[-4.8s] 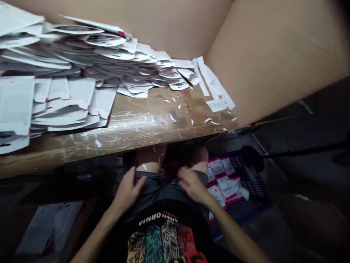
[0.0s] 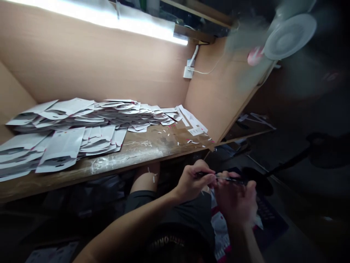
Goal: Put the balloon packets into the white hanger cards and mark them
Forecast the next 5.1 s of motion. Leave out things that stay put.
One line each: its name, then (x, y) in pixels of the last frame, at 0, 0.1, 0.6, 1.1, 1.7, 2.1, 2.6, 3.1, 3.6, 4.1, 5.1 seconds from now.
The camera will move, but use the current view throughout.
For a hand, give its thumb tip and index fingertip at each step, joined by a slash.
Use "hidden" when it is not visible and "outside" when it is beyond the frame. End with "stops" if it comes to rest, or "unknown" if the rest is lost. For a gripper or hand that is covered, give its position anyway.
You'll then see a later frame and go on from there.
black pen: (221, 178) (218, 174) (184, 157) (169, 147) (105, 134) (143, 138) (165, 137) (172, 136) (173, 147) (168, 149) (175, 147)
left hand: (216, 177)/(214, 177) (214, 176)/(213, 175) (191, 157)/(191, 159) (71, 160)/(51, 154) (82, 145)/(72, 140) (108, 152)/(103, 147) (146, 149)/(144, 139) (132, 149)/(131, 140) (142, 148)/(142, 138) (152, 156)/(154, 144) (166, 148)/(168, 140)
right hand: (252, 180)/(233, 176) (244, 173)/(230, 173) (200, 148)/(192, 151) (160, 149)/(158, 153) (94, 138)/(95, 141) (132, 146)/(134, 146) (159, 138)/(163, 140) (165, 134)/(164, 136) (167, 143)/(167, 143) (164, 145)/(161, 143) (172, 144)/(169, 142)

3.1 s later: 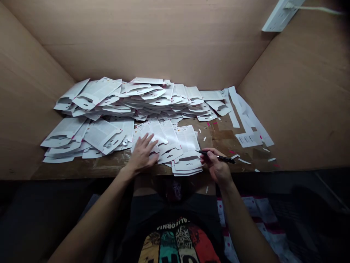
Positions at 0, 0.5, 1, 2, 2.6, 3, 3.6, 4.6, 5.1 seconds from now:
black pen: (217, 157) (213, 169) (205, 167) (216, 169) (214, 175) (231, 155) (221, 151) (209, 167) (205, 174)
white hanger card: (188, 148) (188, 148) (193, 145) (194, 143) (203, 140) (203, 146) (198, 147) (197, 152) (196, 155)
left hand: (160, 155)/(160, 142) (171, 156)/(173, 140) (182, 172)/(187, 155) (201, 160)/(205, 148) (209, 152)/(209, 149) (205, 158)/(206, 154) (198, 156)/(203, 152) (190, 183)/(192, 184) (180, 164)/(182, 165)
right hand: (207, 151)/(204, 151) (206, 159)/(204, 157) (200, 160)/(196, 155) (212, 161)/(208, 156) (210, 168)/(206, 163) (222, 152)/(219, 154) (211, 150)/(211, 154) (200, 174)/(198, 160) (198, 179)/(197, 169)

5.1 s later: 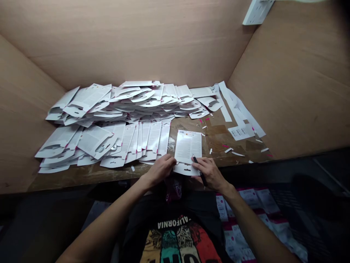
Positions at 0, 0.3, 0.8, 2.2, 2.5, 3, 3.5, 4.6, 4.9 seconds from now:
black pen: (200, 170) (201, 171) (202, 168) (219, 158) (210, 152) (205, 153) (208, 155) (199, 160) (201, 164)
white hanger card: (188, 152) (188, 152) (189, 149) (198, 140) (198, 140) (198, 140) (198, 140) (198, 140) hidden
white hanger card: (164, 140) (164, 140) (164, 140) (183, 145) (184, 143) (184, 142) (184, 143) (184, 145) (187, 150)
left hand: (174, 163)/(177, 164) (176, 160)/(175, 162) (187, 171)/(184, 165) (195, 168)/(195, 158) (192, 166)/(192, 159) (190, 161)/(189, 157) (191, 154)/(188, 154) unknown
right hand: (193, 175)/(191, 166) (194, 175)/(191, 166) (194, 170)/(193, 163) (210, 153)/(205, 148) (199, 150)/(199, 154) (197, 152)/(195, 154) (200, 150)/(196, 148) (190, 168)/(188, 155) (195, 172)/(192, 164)

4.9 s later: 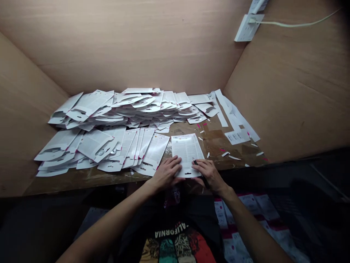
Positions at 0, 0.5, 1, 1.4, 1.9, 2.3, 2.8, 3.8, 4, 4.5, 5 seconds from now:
black pen: (199, 168) (203, 167) (216, 161) (204, 163) (205, 161) (204, 164) (202, 163) (197, 171) (202, 171) (199, 167) (200, 168)
white hanger card: (185, 154) (168, 147) stops
white hanger card: (154, 154) (156, 162) (183, 150) (183, 150) (183, 149) (183, 150) (183, 151) (183, 157) (184, 154) (181, 155) (181, 157)
white hanger card: hidden (147, 148) (147, 148) (147, 148) (147, 148) (147, 148) (147, 148) (147, 148) (147, 148) (146, 149) (149, 157)
left hand: (183, 178)/(182, 168) (150, 184)/(157, 169) (193, 176)/(190, 159) (189, 172)/(188, 157) (190, 169)/(187, 158) (188, 162)/(186, 160) (186, 158)/(184, 159) (180, 182)/(181, 165) (180, 173)/(179, 170) (150, 186)/(146, 167) (132, 184)/(142, 172)
right hand: (192, 176)/(190, 168) (197, 164)/(198, 158) (204, 157)/(200, 154) (195, 162)/(193, 163) (195, 160)/(192, 158) (196, 159)/(192, 155) (196, 159)/(192, 156) (191, 180)/(187, 166) (191, 172)/(190, 164) (192, 167)/(192, 160) (192, 167)/(192, 160)

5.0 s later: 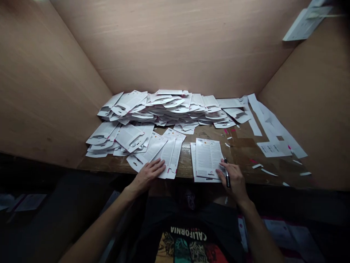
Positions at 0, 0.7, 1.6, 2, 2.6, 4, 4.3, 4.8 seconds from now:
black pen: (226, 173) (241, 172) (230, 169) (226, 172) (224, 177) (229, 172) (228, 170) (225, 170)
white hanger card: (208, 158) (223, 151) (223, 151) (223, 151) (223, 151) hidden hidden hidden
white hanger card: (173, 153) (203, 153) (203, 153) (203, 152) (206, 159) (220, 152) stops
white hanger card: hidden (186, 147) (186, 147) (186, 147) (186, 147) (203, 154) stops
left hand: (157, 175)/(167, 166) (214, 183)/(215, 167) (211, 170)/(208, 164) (207, 158)/(207, 160) (206, 186)/(202, 173) (208, 179)/(206, 165) stops
right hand: (217, 170)/(217, 164) (229, 164)/(224, 161) (221, 166)/(217, 164) (218, 168)/(213, 161) (214, 185)/(212, 170) (219, 168)/(215, 167) (218, 167)/(214, 167) (215, 168)/(211, 166)

